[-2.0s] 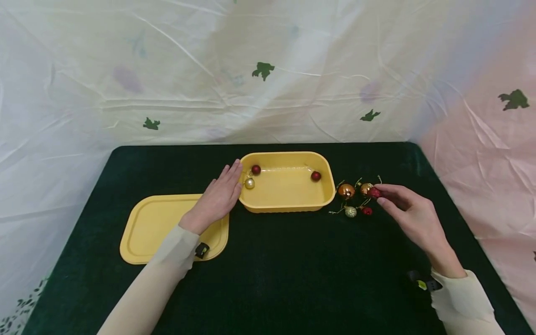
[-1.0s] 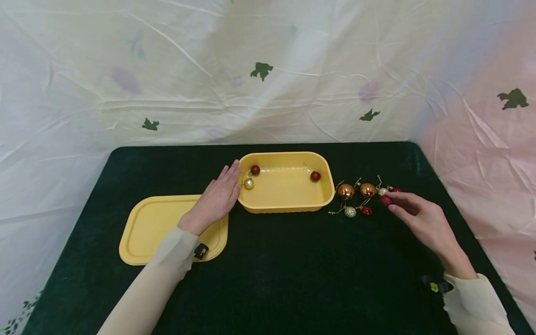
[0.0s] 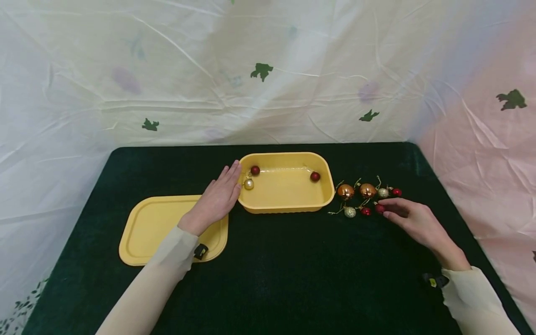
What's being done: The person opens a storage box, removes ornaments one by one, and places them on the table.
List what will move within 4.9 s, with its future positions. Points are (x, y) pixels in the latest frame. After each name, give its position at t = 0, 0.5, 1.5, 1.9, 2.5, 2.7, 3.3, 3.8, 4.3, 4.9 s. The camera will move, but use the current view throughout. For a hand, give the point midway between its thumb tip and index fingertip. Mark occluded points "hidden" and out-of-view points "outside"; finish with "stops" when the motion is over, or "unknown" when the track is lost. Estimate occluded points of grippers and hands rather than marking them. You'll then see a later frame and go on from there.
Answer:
right hand: (383, 208) (382, 209) (386, 204) (369, 197) (320, 188) (304, 187) (271, 181) (258, 180) (251, 183) (248, 182)

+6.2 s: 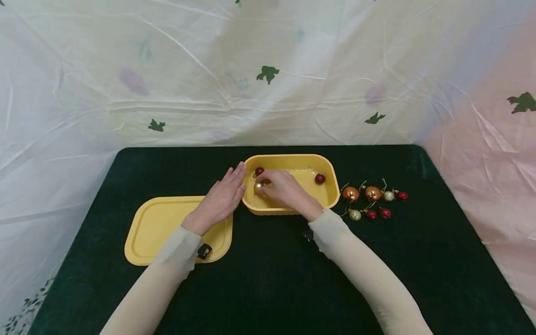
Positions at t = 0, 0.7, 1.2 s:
small shiny gold ball ornament: (259, 187) (270, 185) (281, 185)
right hand: (258, 185) (269, 184) (281, 185)

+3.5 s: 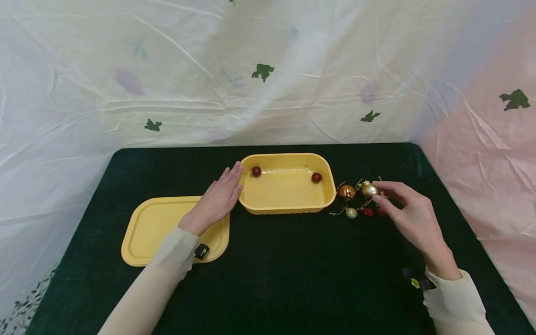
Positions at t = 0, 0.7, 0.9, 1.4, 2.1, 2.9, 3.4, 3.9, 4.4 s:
small shiny gold ball ornament: (369, 190) (394, 195) (396, 198) (397, 204) (395, 208) stops
right hand: (374, 191) (397, 196) (399, 198) (400, 202) (397, 207) (396, 209) (402, 198) (367, 181) (307, 182)

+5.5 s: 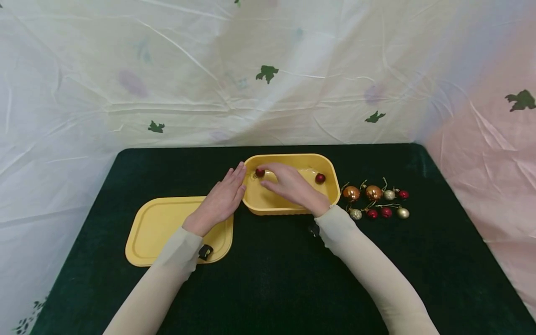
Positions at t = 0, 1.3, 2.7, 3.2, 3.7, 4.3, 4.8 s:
small dark red ball ornament: (260, 172) (262, 176) (261, 180) (272, 179) (286, 182) (309, 183) (332, 186)
right hand: (261, 175) (259, 178) (261, 180) (271, 178) (286, 182) (310, 184) (334, 186)

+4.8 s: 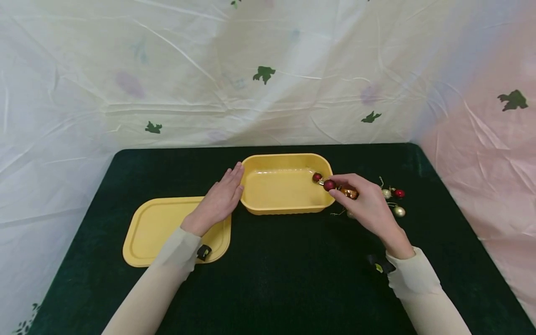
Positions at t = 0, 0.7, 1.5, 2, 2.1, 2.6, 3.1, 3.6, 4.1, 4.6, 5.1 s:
small dark red ball ornament: (329, 185) (359, 190) (394, 192) (410, 198) (412, 199) (415, 201) (414, 205) stops
right hand: (331, 185) (360, 190) (395, 193) (412, 198) (414, 199) (416, 200) (415, 203) (413, 204) (413, 205) (415, 192) (359, 180)

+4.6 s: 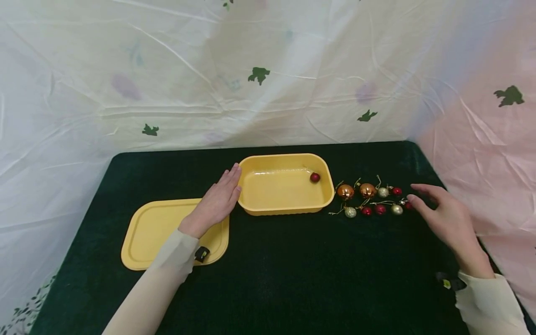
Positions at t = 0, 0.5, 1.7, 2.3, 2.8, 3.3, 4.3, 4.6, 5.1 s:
small dark red ball ornament: (315, 177) (315, 177) hidden (292, 181) (292, 182) (292, 182) (299, 179) (308, 181) (326, 187)
right hand: (412, 190) (355, 178) (299, 169) (288, 176) (290, 177) (291, 181) (299, 179) (308, 181) (325, 187)

